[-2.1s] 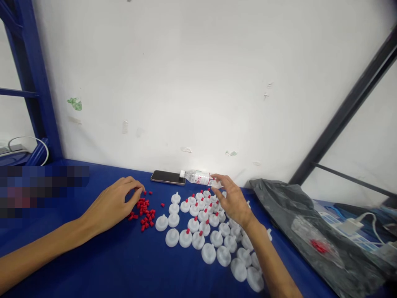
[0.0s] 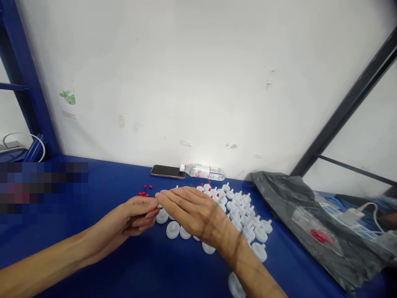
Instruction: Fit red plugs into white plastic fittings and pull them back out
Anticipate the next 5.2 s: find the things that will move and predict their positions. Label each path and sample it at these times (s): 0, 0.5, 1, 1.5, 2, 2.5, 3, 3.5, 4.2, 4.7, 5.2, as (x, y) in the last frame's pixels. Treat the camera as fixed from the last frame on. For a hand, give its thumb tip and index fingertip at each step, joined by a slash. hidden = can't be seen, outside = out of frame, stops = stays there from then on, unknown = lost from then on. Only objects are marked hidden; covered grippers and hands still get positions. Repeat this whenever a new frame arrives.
white plastic fitting: (159, 204) (194, 186) (223, 170) (227, 190) hidden hidden hidden hidden hidden hidden hidden
white plastic fitting: hidden hidden hidden hidden hidden (217, 187) (194, 205) (174, 229) (229, 179) hidden hidden
white plastic fitting: hidden hidden hidden hidden hidden hidden hidden hidden hidden (217, 197) (209, 193)
left hand: (161, 197)/(140, 217) (154, 210)/(158, 219) (148, 185)/(127, 202) (151, 201)/(149, 205) (150, 203)/(150, 207) (151, 202)/(153, 205) (158, 217)/(165, 205) (157, 237)/(167, 242) (152, 198)/(146, 210) (152, 203)/(155, 204) (150, 202)/(155, 203)
right hand: (171, 206)/(156, 198) (169, 209)/(151, 201) (224, 174)/(216, 163) (229, 187)/(227, 188) (232, 187)/(229, 189) (218, 180)/(219, 184) (176, 207)/(180, 187) (151, 257)/(154, 205) (223, 175)/(223, 177) (218, 189)/(216, 191) (214, 187)/(213, 189)

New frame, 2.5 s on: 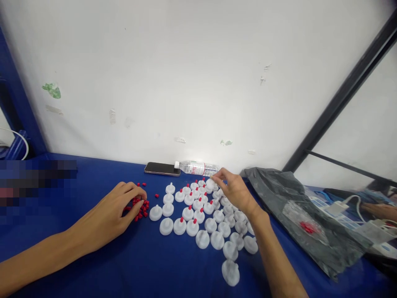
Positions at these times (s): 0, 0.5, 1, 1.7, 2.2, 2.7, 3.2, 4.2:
white plastic fitting: (211, 184) (186, 201) (166, 226) (223, 175) hidden hidden hidden hidden
white plastic fitting: hidden hidden hidden hidden (211, 194) (203, 189) (191, 197) (213, 185)
small red plug: hidden hidden hidden hidden hidden (204, 180) (182, 195) hidden
left hand: (144, 200)/(145, 203) (149, 215)/(157, 203) (149, 234)/(159, 239) (144, 196)/(138, 208) (144, 201)/(148, 202) (142, 200)/(148, 200) (148, 210)/(158, 200) (138, 192)/(132, 214)
right hand: (212, 177)/(212, 181) (168, 204)/(173, 185) (142, 255)/(145, 202) (216, 172)/(217, 174) (212, 185)/(210, 187) (207, 183)/(207, 186) (176, 196)/(185, 187) (198, 184)/(200, 177)

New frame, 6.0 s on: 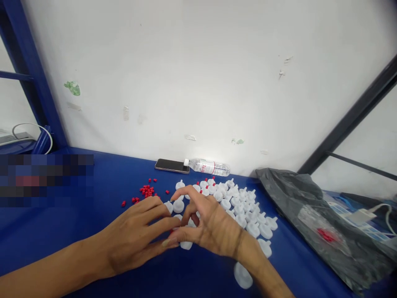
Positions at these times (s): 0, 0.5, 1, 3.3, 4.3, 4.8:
white plastic fitting: (188, 225) (179, 223) (224, 191) hidden hidden hidden
white plastic fitting: (210, 215) (210, 215) (210, 215) (210, 215) (210, 216) (201, 206)
small red plug: (212, 209) (212, 209) (212, 209) (212, 209) (212, 210) (192, 202)
left hand: (174, 237)/(178, 230) (163, 217)/(156, 239) (159, 198)/(157, 203) unknown
right hand: (159, 250)/(168, 204) (165, 237)/(171, 218) (222, 189)/(221, 191) (221, 178)/(216, 172) (210, 217)/(210, 211) (191, 210)/(193, 192)

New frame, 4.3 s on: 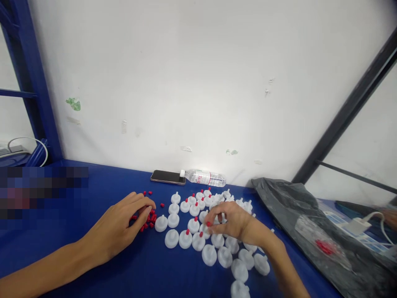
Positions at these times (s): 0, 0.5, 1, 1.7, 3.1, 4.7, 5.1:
white plastic fitting: (205, 230) (195, 220) (175, 247) (215, 204) hidden hidden hidden
white plastic fitting: (194, 225) (194, 225) (194, 225) (194, 225) (177, 234) (171, 227) (220, 190)
small red plug: (208, 223) (187, 215) hidden hidden hidden hidden hidden
small red plug: (196, 219) (196, 219) (196, 219) (196, 219) (171, 227) hidden hidden
left hand: (150, 207)/(153, 213) (155, 221)/(163, 218) unknown
right hand: (206, 232)/(206, 225) (185, 225)/(188, 206) (154, 288)/(158, 227) (210, 205)/(209, 205) (165, 244)/(174, 221) (159, 235)/(165, 222) (216, 188)/(216, 182)

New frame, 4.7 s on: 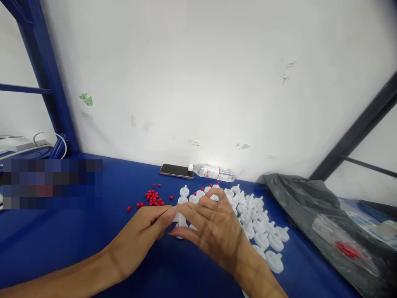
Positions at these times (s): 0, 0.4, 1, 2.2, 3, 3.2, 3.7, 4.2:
white plastic fitting: (181, 219) (231, 183) hidden hidden hidden hidden hidden hidden
white plastic fitting: (207, 235) (207, 235) (207, 235) (205, 214) (185, 235) (182, 233) (219, 198) (205, 232)
small red plug: (210, 228) (210, 228) (210, 228) (214, 207) hidden hidden hidden hidden
left hand: (178, 208)/(162, 235) (155, 183)/(139, 203) (161, 203)/(165, 210) (155, 201)/(169, 203) (168, 235)/(172, 244) (164, 233)/(163, 250) (155, 185)/(149, 198) (156, 197)/(161, 203)
right hand: (168, 225)/(175, 213) (226, 182)/(226, 176) (204, 206)/(203, 208) (210, 210)/(211, 212) (159, 262)/(162, 220) (163, 253)/(170, 242) (215, 198)/(217, 196) (209, 227)/(206, 229)

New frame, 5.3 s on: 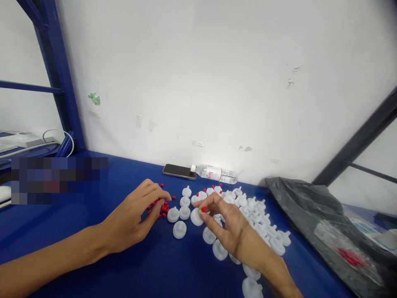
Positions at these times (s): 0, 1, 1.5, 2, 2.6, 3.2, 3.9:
white plastic fitting: (198, 216) (184, 231) (182, 225) (183, 230) (203, 209) (195, 235) hidden
white plastic fitting: hidden hidden hidden hidden hidden (207, 202) (228, 186)
left hand: (161, 199)/(171, 202) (175, 221)/(164, 245) (176, 213)/(168, 237) (169, 212)/(158, 235) (164, 197)/(163, 203) (164, 202)/(164, 208) (155, 181)/(158, 185)
right hand: (201, 214)/(200, 214) (173, 241)/(177, 222) (177, 225)/(176, 212) (181, 231)/(179, 217) (193, 211)/(197, 209) (208, 196)/(211, 200) (232, 185)/(226, 183)

